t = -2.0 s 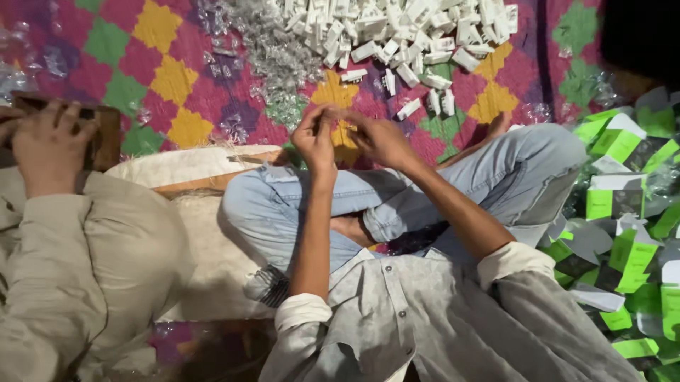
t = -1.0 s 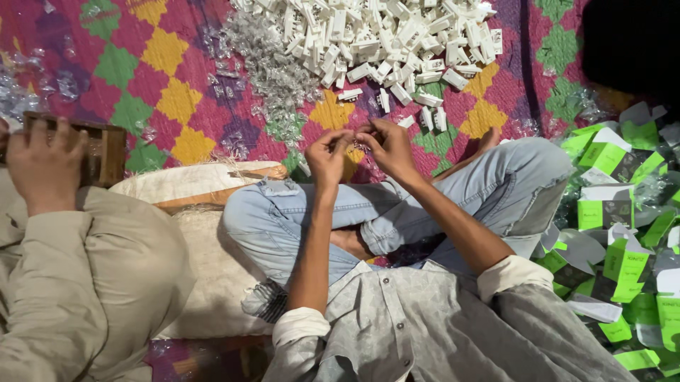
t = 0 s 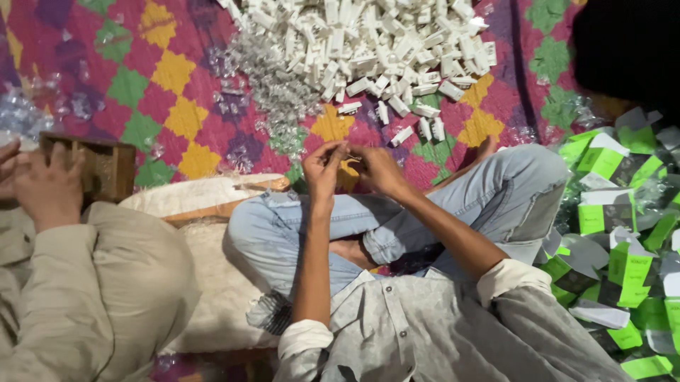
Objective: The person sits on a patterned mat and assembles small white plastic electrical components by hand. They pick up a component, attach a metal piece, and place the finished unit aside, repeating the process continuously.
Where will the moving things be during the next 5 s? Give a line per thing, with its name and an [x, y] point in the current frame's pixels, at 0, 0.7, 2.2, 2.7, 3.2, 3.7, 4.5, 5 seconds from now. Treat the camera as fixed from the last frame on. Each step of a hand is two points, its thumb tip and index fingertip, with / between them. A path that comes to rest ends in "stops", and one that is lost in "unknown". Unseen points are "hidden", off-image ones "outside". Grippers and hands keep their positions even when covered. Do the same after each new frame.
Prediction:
small yellow-handled screwdriver: [358, 161] [387, 143] [390, 136] [410, 123] [399, 128] [399, 126] [389, 131] [387, 130]
small clear plastic piece: [345, 147] [361, 146] [359, 146] [326, 145] [327, 145] hidden hidden hidden
left hand: [342, 149]/[342, 144] [360, 146]/[358, 145] [355, 143]/[354, 145] [326, 141]/[329, 143] [318, 138]/[322, 141] [279, 146]/[250, 142] [314, 115]/[311, 105] [305, 119]/[305, 110]
right hand: [352, 162]/[344, 146] [367, 147]/[363, 145] [372, 133]/[369, 136] [396, 132]/[402, 130] [386, 133]/[385, 129] [386, 129]/[389, 129] [380, 134]/[384, 133] [378, 134]/[388, 136]

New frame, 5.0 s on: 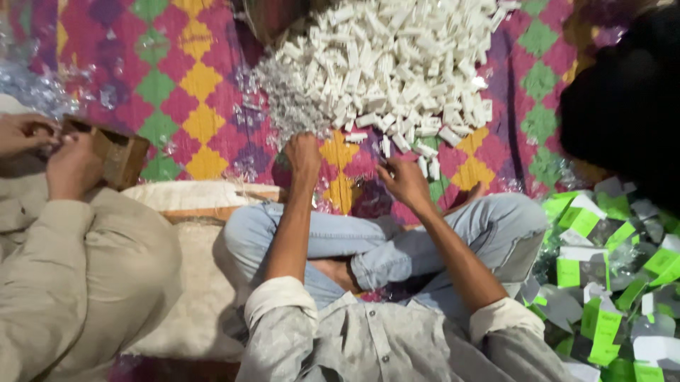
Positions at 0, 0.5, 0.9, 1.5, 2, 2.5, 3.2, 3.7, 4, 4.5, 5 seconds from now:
small clear plastic piece: hidden [331, 139] [361, 173] [366, 170] [363, 172] [365, 172] [353, 168] [358, 171] [358, 171] [364, 180] [358, 176]
left hand: [312, 144]/[313, 136] [336, 144]/[331, 142] [361, 176]/[355, 170] [367, 170]/[365, 166] [369, 178]/[363, 176] [365, 174]/[363, 172] [351, 168]/[350, 164] [356, 170]/[355, 166] [354, 170]/[355, 167] [365, 178]/[365, 177] [355, 173]/[357, 172]
right hand: [377, 168]/[385, 171] [374, 165]/[379, 163] [364, 176]/[361, 172] [367, 169]/[370, 180] [368, 169]/[368, 172] [367, 170]/[365, 170] [367, 175]/[361, 165] [365, 178]/[362, 172] [366, 175]/[369, 173] [386, 163]/[386, 159] [361, 177]/[359, 170]

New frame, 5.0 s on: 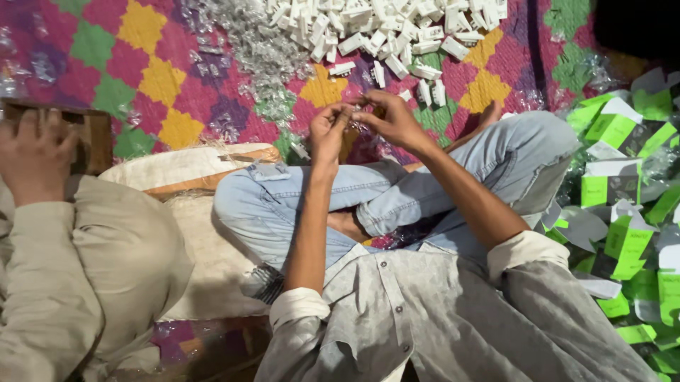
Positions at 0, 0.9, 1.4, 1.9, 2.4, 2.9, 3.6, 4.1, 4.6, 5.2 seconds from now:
small yellow-handled screwdriver: [372, 107] [403, 74] [383, 97] [380, 103] [377, 105] [380, 104] [379, 103] [384, 102] [382, 106] [386, 102]
small clear plastic piece: [352, 112] [367, 121] [358, 104] [354, 109] [350, 111] [353, 111] [361, 115] [358, 105] [340, 112] hidden
left hand: [348, 110]/[351, 108] [367, 117]/[369, 114] [355, 106]/[354, 98] [353, 109]/[350, 108] [349, 110]/[345, 108] [357, 108]/[342, 105] [358, 116]/[342, 116] [355, 107]/[353, 102] [337, 106]/[338, 109] [290, 101]/[266, 96]
right hand: [356, 114]/[353, 105] [394, 74]/[395, 71] [368, 98]/[367, 96] [359, 110]/[356, 105] [356, 110]/[354, 107] [362, 109]/[361, 109] [365, 102]/[366, 112] [365, 104]/[361, 103] [364, 110]/[363, 104] [378, 102]/[373, 98]

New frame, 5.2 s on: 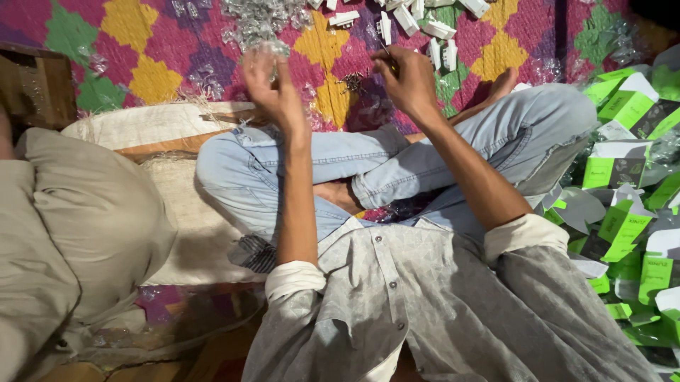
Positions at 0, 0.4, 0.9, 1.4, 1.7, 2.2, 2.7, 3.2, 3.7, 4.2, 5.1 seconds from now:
small yellow-handled screwdriver: [390, 63] [393, 53] [385, 56] [381, 57] [375, 67] [375, 68] [372, 66] hidden hidden hidden [374, 68]
small clear plastic piece: hidden hidden hidden outside [342, 66] [346, 75] [348, 64] [341, 61] [345, 63] [349, 69] [338, 68]
left hand: [283, 56]/[255, 47] [267, 38]/[255, 25] [258, 18]/[252, 17] [250, 5]/[246, 2] [340, 64]/[335, 58] [345, 71]/[337, 66] [346, 65]/[345, 57] [337, 64]/[334, 56] [343, 65]/[340, 59] [343, 68]/[341, 64] [343, 67]/[344, 65]
right hand: [381, 61]/[376, 56] [383, 56]/[380, 51] [373, 54]/[369, 50] [371, 55]/[367, 49] [355, 69]/[348, 61] [352, 77]/[351, 74] [354, 69]/[353, 71] [352, 72]/[349, 56] [355, 77]/[352, 61] [353, 77]/[359, 70] [352, 68]/[348, 58]

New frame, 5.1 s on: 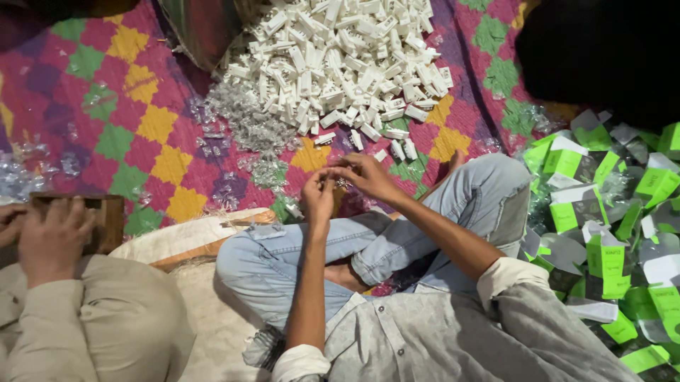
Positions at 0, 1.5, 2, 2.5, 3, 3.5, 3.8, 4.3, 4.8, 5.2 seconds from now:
small yellow-handled screwdriver: [355, 168] [363, 168] [358, 168] [361, 166] [366, 160] [370, 152] [371, 149] [366, 154] [365, 153] [366, 162]
small clear plastic piece: [328, 173] [339, 176] [338, 180] [339, 178] [308, 173] hidden hidden hidden hidden hidden
small clear plastic piece: hidden hidden hidden hidden hidden hidden hidden hidden [273, 131] [347, 167]
left hand: [332, 172]/[333, 170] [337, 179]/[338, 176] [334, 180]/[334, 179] [334, 179]/[330, 179] [307, 169]/[311, 171] [298, 164]/[252, 168] [245, 137]/[244, 130] [253, 144]/[250, 143] [275, 129]/[278, 128] [347, 170]/[338, 169]
right hand: [338, 171]/[334, 165] [345, 175]/[341, 169] [342, 178]/[338, 176] [346, 172]/[344, 172] [355, 163]/[357, 158] [357, 154]/[360, 154] [356, 152]/[361, 154] [352, 157]/[357, 156] [352, 156]/[352, 153] [351, 167]/[352, 162]

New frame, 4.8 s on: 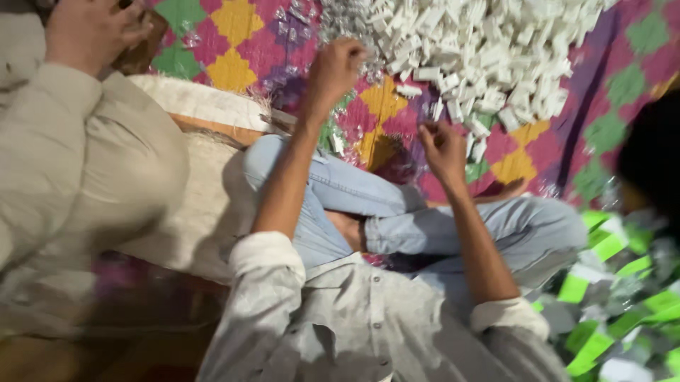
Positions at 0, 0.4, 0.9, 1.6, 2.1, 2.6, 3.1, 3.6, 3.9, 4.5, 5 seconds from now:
small yellow-handled screwdriver: [433, 134] [429, 142] [436, 136] hidden hidden [485, 130] [472, 130] [423, 138] [418, 139] [426, 136] [420, 138]
small clear plastic piece: [362, 55] [409, 136] [411, 128] [409, 123] [411, 124] [376, 117] [390, 115] [396, 129] [393, 131] stops
left hand: [366, 54]/[369, 55] [407, 139]/[400, 133] [403, 127]/[406, 123] [400, 122]/[401, 114] [403, 124]/[405, 118] [381, 117]/[384, 111] [385, 116]/[388, 111] [390, 128]/[389, 129] [394, 131]/[392, 126] [396, 128]/[397, 127] [392, 126]/[390, 126]
right hand: [420, 128]/[420, 125] [412, 138]/[416, 134] [420, 128]/[416, 131] [414, 134]/[415, 121] [410, 134]/[415, 133] [481, 115]/[481, 119] [455, 117]/[460, 122] [404, 131]/[401, 127] [401, 134]/[395, 132] [402, 135]/[403, 132] [398, 135]/[396, 132]

